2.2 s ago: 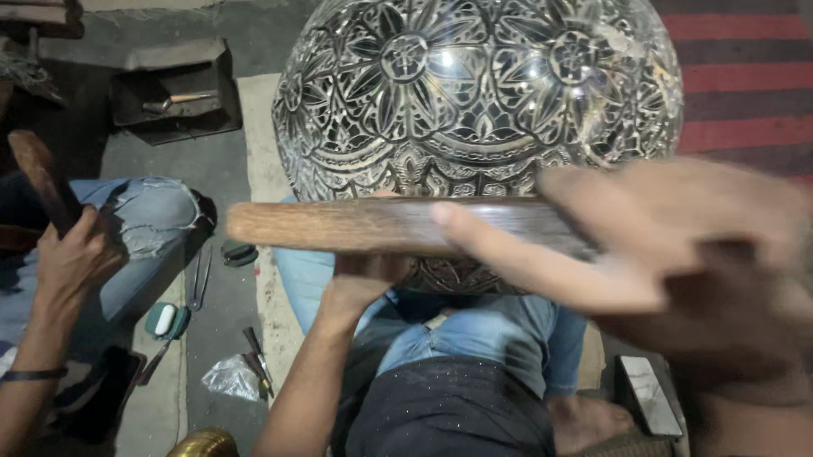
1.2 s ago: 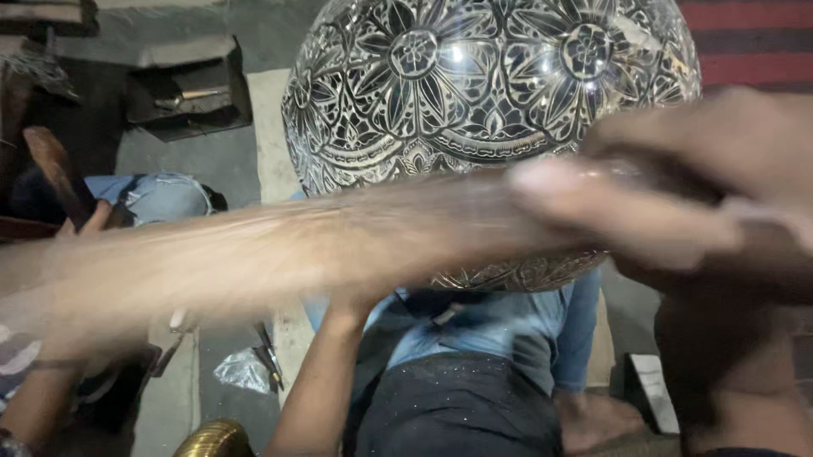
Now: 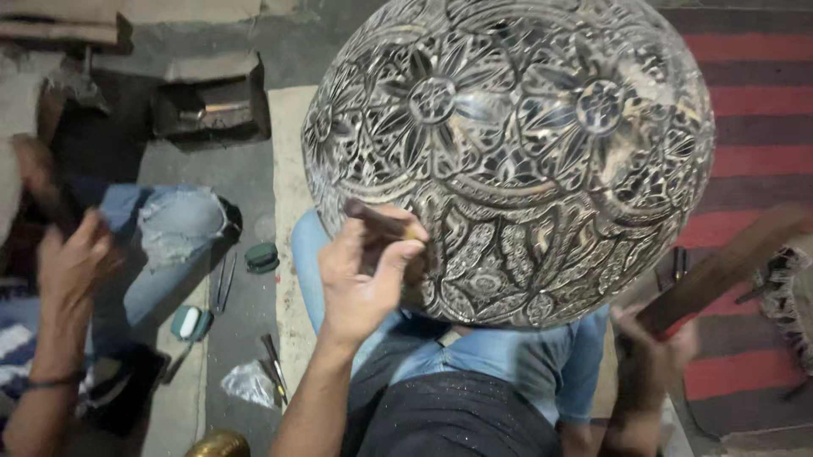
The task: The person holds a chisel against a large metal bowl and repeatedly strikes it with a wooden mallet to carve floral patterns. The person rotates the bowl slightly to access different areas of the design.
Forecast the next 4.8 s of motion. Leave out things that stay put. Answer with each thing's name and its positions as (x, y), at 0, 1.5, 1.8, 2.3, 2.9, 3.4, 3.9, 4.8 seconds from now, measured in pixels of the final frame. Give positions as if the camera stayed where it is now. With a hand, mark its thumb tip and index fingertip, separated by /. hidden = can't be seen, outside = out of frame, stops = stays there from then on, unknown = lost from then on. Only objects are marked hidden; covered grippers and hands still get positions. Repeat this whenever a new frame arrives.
wooden mallet stick: (714, 277) (530, 200) (486, 193) (434, 180) (471, 216) (451, 252) (594, 122) (347, 210)
left hand: (408, 240)/(399, 215) (437, 251)/(457, 241) (437, 261)/(457, 235) (432, 265)/(439, 226) (418, 271)/(425, 243) (403, 276)/(410, 254) (414, 213)/(409, 195) (419, 272)/(403, 241)
right hand: (619, 307)/(649, 308) (617, 202)/(622, 149) (635, 201)/(644, 144) (658, 186)/(673, 125) (548, 215)/(522, 179) (524, 268)/(515, 246) (555, 180)/(607, 131) (400, 203)/(392, 156)

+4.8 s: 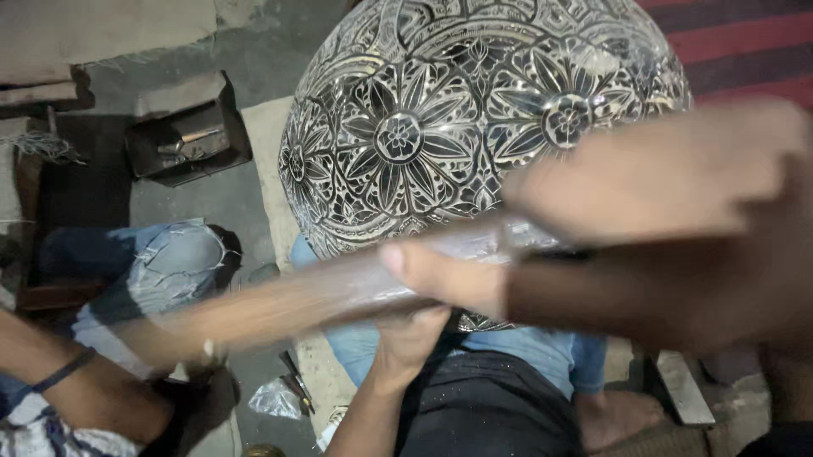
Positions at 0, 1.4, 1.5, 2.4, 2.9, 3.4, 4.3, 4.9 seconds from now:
wooden mallet stick: (368, 282) (628, 235) (639, 215) (486, 325) (396, 365) (400, 334) (431, 375) (360, 416)
small metal chisel: hidden (353, 272) (390, 262) hidden hidden hidden hidden hidden
left hand: (450, 296)/(427, 265) (403, 271)/(386, 250) (419, 270)/(409, 244) (443, 290)/(439, 267) (455, 306)/(445, 271) (469, 308)/(455, 269) (460, 317)/(422, 273) (458, 329)/(434, 281)
right hand: (442, 267)/(413, 192) (642, 272)/(701, 234) (630, 281)/(676, 244) (589, 351)/(501, 324) (558, 330)/(490, 305) (549, 328)/(518, 287) (475, 388)/(393, 371) (462, 437)/(388, 400)

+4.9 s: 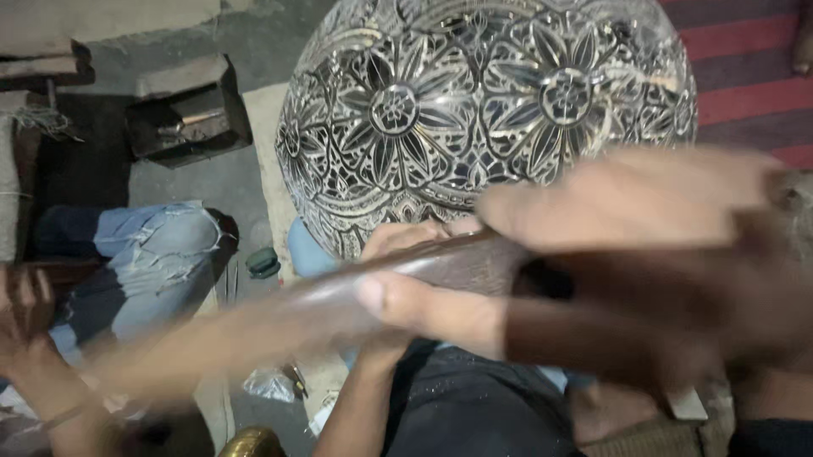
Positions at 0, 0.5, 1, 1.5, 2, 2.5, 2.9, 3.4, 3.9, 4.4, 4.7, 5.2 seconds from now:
wooden mallet stick: (343, 305) (307, 331) (360, 299) (402, 303) (529, 236) (680, 199) (432, 306) (384, 305) (366, 315) (425, 270) (387, 190) (315, 313)
small metal chisel: hidden hidden hidden hidden (361, 275) (420, 258) hidden hidden hidden hidden hidden hidden
left hand: (448, 287)/(427, 242) (438, 279)/(418, 246) (446, 278)/(427, 239) (436, 284)/(427, 246) (383, 271)/(383, 260) (426, 254)/(431, 238) (433, 277)/(436, 246) (426, 279)/(419, 250) (435, 282)/(420, 251) (433, 279)/(424, 257) (424, 281)/(421, 268) (433, 284)/(416, 257)
right hand: (435, 333)/(368, 288) (472, 298)/(397, 255) (513, 303)/(438, 296) (501, 354)/(442, 299) (601, 259)/(610, 209) (606, 275)/(649, 253) (570, 266)/(561, 223) (552, 278)/(466, 270) (501, 265)/(413, 244) (553, 277)/(499, 235) (549, 214)/(498, 99) (467, 264)/(374, 258)

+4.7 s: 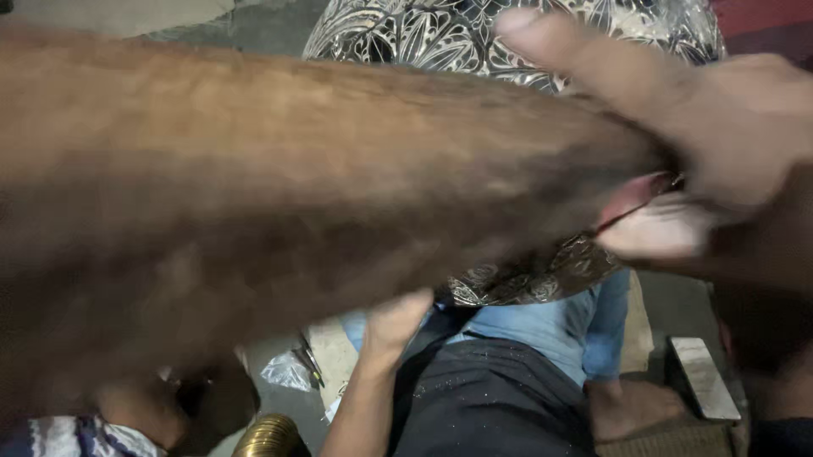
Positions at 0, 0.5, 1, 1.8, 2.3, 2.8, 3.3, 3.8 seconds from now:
wooden mallet stick: (368, 184) (272, 325) (360, 288) (383, 261) (402, 332) (422, 331) (620, 444) (643, 197)
left hand: (429, 278)/(426, 265) (438, 282)/(419, 254) (444, 277)/(424, 241) (445, 264)/(430, 236) (459, 266)/(441, 242) (485, 274)/(476, 247) (523, 290)/(508, 256) (482, 257)/(466, 243)
right hand: (552, 209)/(489, 78) (454, 268)/(339, 263) (500, 261)/(426, 248) (479, 246)/(394, 252) (518, 331)/(368, 335) (609, 340)/(543, 307) (601, 340)/(484, 349) (742, 218)/(739, 173)

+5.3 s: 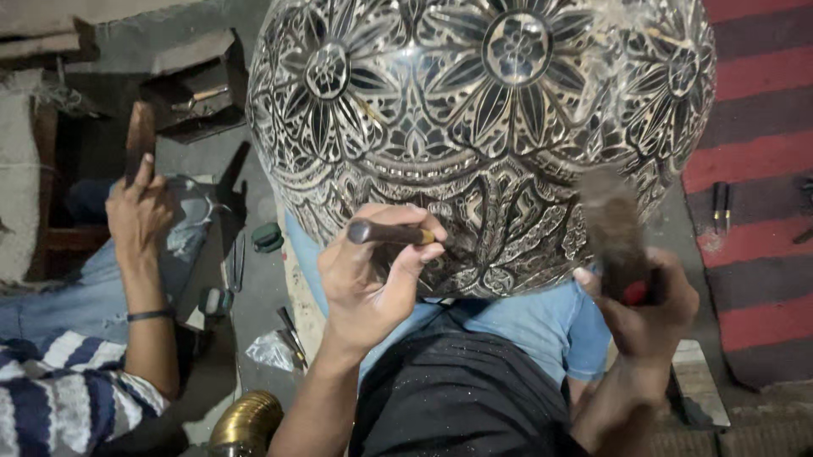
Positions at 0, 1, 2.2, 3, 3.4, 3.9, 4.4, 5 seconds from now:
wooden mallet stick: (615, 235) (462, 284) (438, 332) (433, 355) (457, 394) (505, 155) (435, 376) (422, 365)
small metal chisel: (394, 234) hidden hidden hidden (455, 290) (436, 266) hidden hidden
left hand: (416, 240)/(414, 212) (442, 274)/(440, 262) (465, 277)/(453, 247) (492, 289)/(474, 256) (488, 281)/(478, 266) (441, 254)/(435, 241) (301, 208)/(291, 191) (200, 178)/(189, 157)
right hand: (581, 272)/(634, 261) (597, 274)/(609, 194) (541, 236)/(571, 247) (532, 289)/(519, 255) (539, 307)/(546, 291) (652, 179)/(654, 172) (497, 275)/(484, 193) (529, 294)/(555, 236)

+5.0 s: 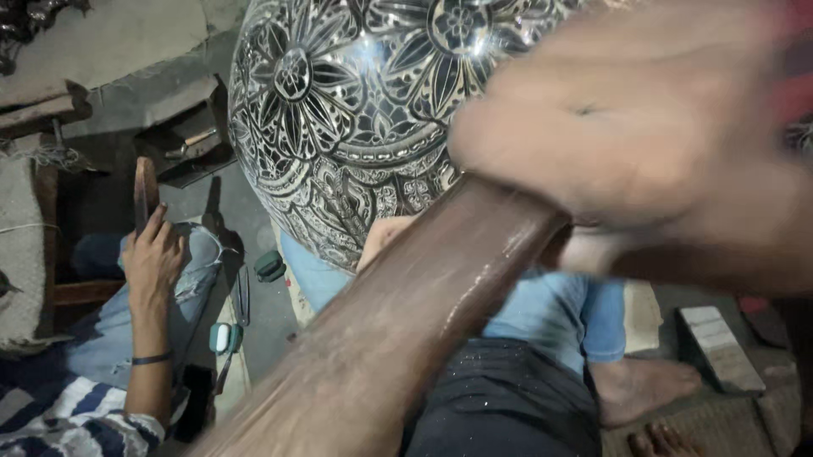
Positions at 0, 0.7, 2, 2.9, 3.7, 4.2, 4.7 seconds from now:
wooden mallet stick: (400, 317) (386, 309) (405, 267) (406, 331) (481, 141) (385, 286) (431, 237)
left hand: (191, 207)/(179, 190) (187, 206)/(175, 185) (427, 237)/(425, 217) (441, 246)/(434, 223) (433, 240)/(443, 223) (450, 257)/(435, 218) (446, 242)/(432, 212)
right hand: (492, 235)/(503, 172) (517, 220)/(506, 190) (508, 174)/(507, 144) (499, 209)/(511, 182) (554, 131)/(583, 83) (497, 218)/(532, 169) (533, 207)/(535, 115)

